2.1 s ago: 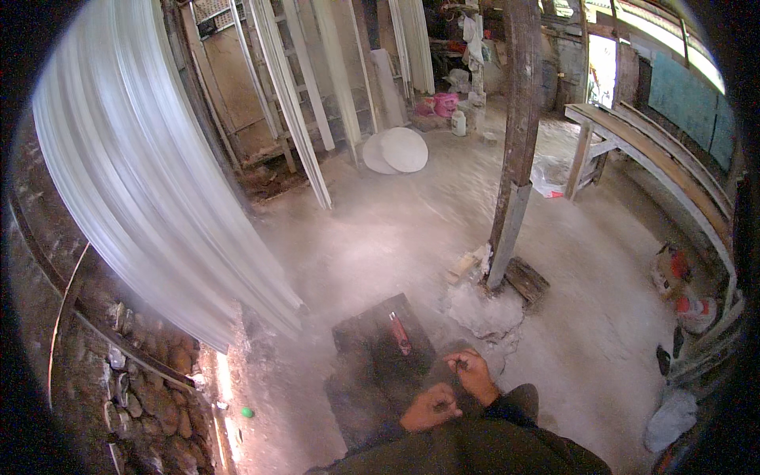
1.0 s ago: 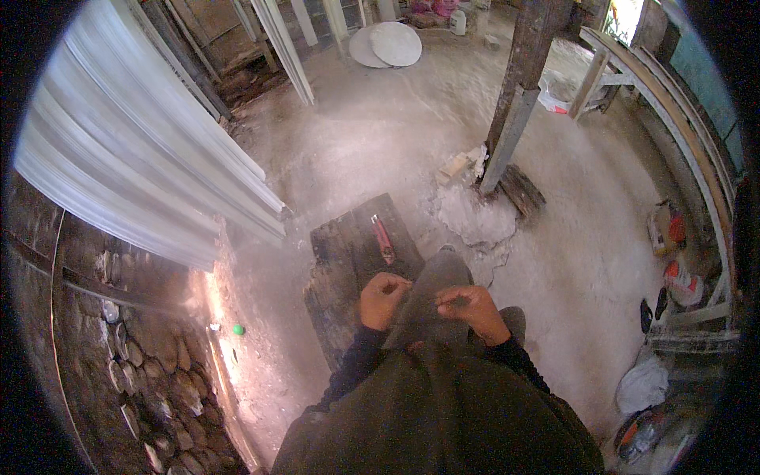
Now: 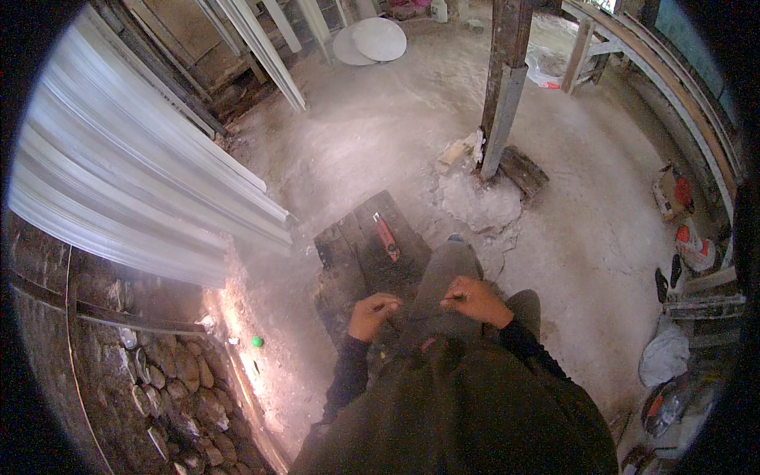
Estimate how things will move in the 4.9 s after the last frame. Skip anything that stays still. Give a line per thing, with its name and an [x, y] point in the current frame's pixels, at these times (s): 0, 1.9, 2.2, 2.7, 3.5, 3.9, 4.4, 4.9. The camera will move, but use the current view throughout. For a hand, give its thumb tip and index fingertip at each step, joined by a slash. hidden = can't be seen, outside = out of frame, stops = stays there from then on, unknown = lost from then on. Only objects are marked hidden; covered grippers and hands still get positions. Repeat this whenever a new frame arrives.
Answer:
thin black cord: [425, 315] [449, 293] [470, 279] [456, 302] [464, 309] [460, 315] [453, 319] [448, 311]
left hand: [396, 304]/[397, 305] [399, 297]/[400, 294] [410, 305]/[408, 303] [447, 301]/[448, 301] [458, 307]/[460, 307] [456, 312]/[457, 315] stops
right hand: [444, 304]/[447, 300] [506, 280]/[498, 281] [526, 280]/[513, 264] [464, 308]/[465, 306] [467, 308]/[472, 307] [464, 318]/[464, 316] [461, 328]/[461, 321] [464, 315]/[461, 316]

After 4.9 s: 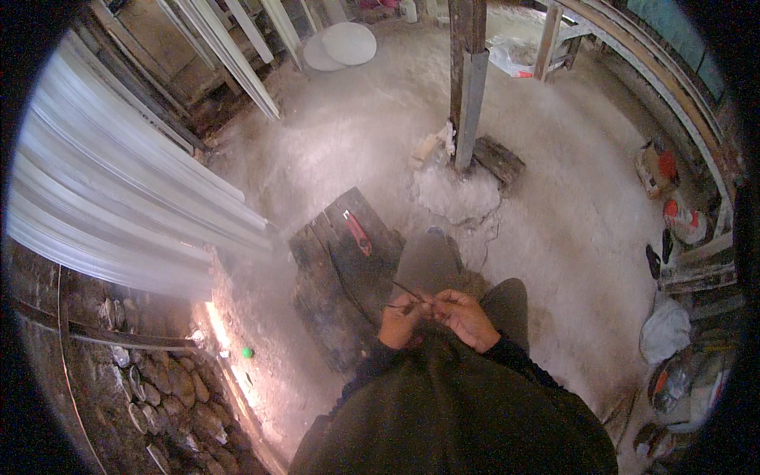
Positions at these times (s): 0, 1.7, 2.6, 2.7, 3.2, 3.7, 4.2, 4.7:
thin black cord: [420, 300] [430, 313] [409, 315] [409, 311] [410, 311] [416, 307] [417, 309] [421, 312]
left hand: [426, 304]/[427, 303] [430, 314]/[421, 308] [411, 318]/[407, 304] [408, 317]/[402, 301] [413, 319]/[396, 293] [416, 312]/[391, 289] [416, 313]/[398, 290] [419, 312]/[416, 308]
right hand: [438, 304]/[435, 304] [434, 319]/[438, 318] [417, 306]/[416, 305] [415, 308]/[412, 303] [418, 311]/[416, 308] [422, 309]/[424, 306] [422, 311]/[426, 309] [430, 308]/[425, 306]

